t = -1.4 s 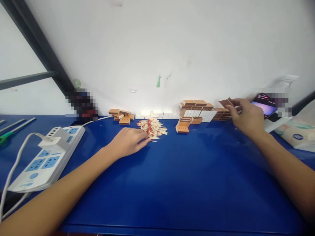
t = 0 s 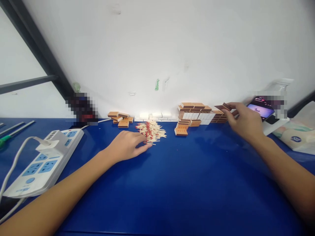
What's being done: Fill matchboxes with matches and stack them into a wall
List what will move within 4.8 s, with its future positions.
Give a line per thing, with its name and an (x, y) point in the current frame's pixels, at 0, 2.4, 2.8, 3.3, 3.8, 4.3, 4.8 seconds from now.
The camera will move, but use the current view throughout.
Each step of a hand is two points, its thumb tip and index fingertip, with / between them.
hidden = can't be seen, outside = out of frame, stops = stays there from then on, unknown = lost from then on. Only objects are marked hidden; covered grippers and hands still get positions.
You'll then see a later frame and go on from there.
orange-brown matchbox: (222, 108) hidden (206, 123) hidden hidden hidden hidden
orange-brown matchbox: (183, 127) (183, 127) (183, 127) (183, 127) (184, 123) (176, 126) (173, 129)

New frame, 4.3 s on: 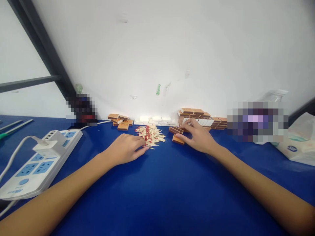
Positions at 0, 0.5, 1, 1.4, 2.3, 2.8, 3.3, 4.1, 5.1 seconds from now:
orange-brown matchbox: (176, 130) (173, 134) (227, 110) (219, 114) (216, 114) stops
orange-brown matchbox: (178, 140) (178, 140) (178, 140) (178, 140) (178, 140) (178, 140) (177, 143) (230, 117) (226, 116)
right hand: (179, 134)/(179, 129) (173, 136)/(173, 134) (230, 111)/(228, 108) (223, 112)/(219, 110) (220, 119)/(219, 114) (223, 118)/(221, 114) (181, 146)/(178, 138) (229, 119)/(226, 115) (222, 118)/(228, 119)

